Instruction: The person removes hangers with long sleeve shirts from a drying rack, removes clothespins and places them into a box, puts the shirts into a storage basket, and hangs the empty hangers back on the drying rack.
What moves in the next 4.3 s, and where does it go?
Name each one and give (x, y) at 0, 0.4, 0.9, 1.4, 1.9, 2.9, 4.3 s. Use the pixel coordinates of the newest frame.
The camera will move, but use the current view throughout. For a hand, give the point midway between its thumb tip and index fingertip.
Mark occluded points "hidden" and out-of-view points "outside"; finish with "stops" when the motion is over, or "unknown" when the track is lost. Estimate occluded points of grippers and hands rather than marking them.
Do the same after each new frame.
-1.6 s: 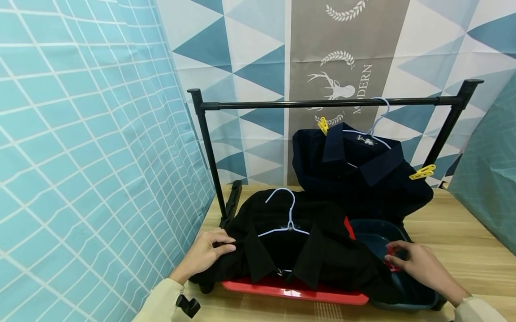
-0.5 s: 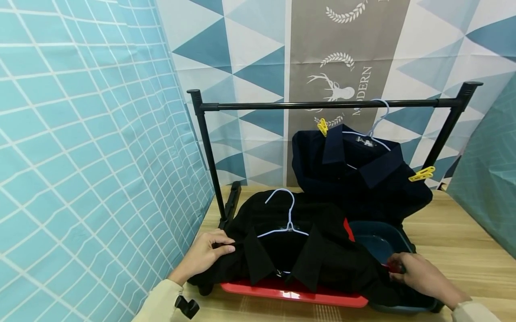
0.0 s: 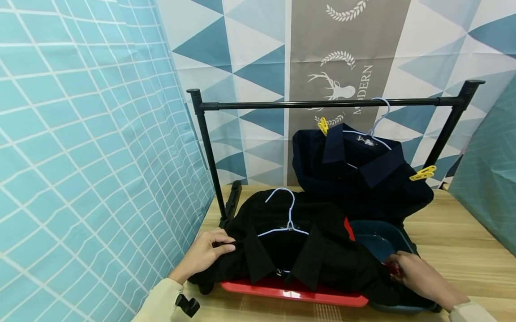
light blue wire hanger: (290, 229) (290, 229) (290, 229) (290, 229) (288, 220) (271, 220) (259, 219)
black long sleeve shirt: (294, 246) (294, 246) (294, 246) (295, 245) (294, 242) (293, 235) (292, 238)
left hand: (231, 247) (232, 247) (232, 247) (231, 245) (232, 238) (250, 225) (236, 226)
right hand: (390, 272) (390, 273) (380, 259) (364, 265) (363, 258) (341, 246) (339, 247)

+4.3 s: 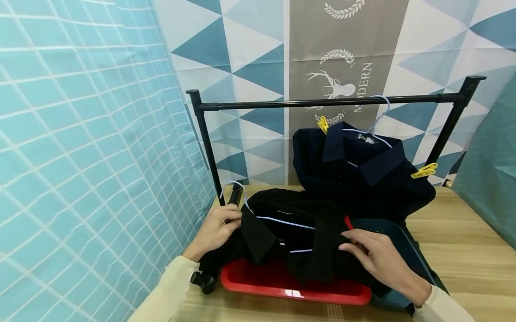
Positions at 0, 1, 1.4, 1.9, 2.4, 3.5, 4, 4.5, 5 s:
light blue wire hanger: (260, 219) (257, 220) (259, 220) (261, 220) (265, 219) (272, 226) (274, 223) (283, 222) (295, 215)
left hand: (236, 226) (233, 228) (237, 228) (236, 228) (241, 224) (250, 230) (249, 231) (251, 236) (246, 236)
right hand: (340, 246) (339, 231) (334, 235) (333, 242) (331, 244) (323, 244) (336, 237) (351, 236) (363, 232)

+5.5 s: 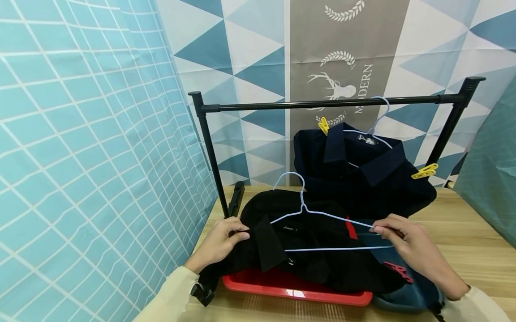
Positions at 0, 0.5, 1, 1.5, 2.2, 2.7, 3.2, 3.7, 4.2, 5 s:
light blue wire hanger: (305, 213) (308, 210) (315, 207) (322, 206) (330, 204) (336, 201) (349, 185) (345, 186) (346, 185) (352, 181)
left hand: (246, 237) (245, 236) (245, 237) (245, 236) (245, 238) (244, 243) (247, 250) (234, 245) (227, 257) (225, 256)
right hand: (373, 231) (378, 227) (386, 224) (394, 225) (405, 223) (414, 219) (420, 218) (415, 219) (415, 220) (421, 217)

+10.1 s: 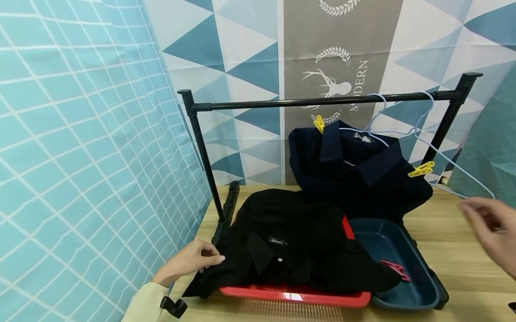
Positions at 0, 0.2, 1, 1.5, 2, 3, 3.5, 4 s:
left hand: (216, 262) (213, 265) (211, 265) (232, 243) (249, 278) (240, 210) (242, 208) (239, 206)

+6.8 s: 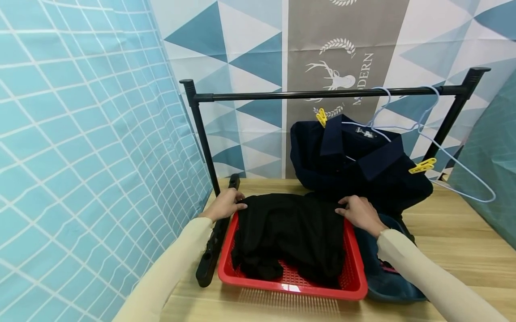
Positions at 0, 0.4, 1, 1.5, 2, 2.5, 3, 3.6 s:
black long sleeve shirt: (289, 235) (289, 235) (291, 237) (290, 248) stops
left hand: (242, 204) (239, 198) (239, 222) (236, 267) (238, 272) (237, 270) (238, 264) (227, 246)
right hand: (335, 208) (334, 204) (339, 219) (342, 267) (340, 279) (339, 279) (330, 266) (342, 254)

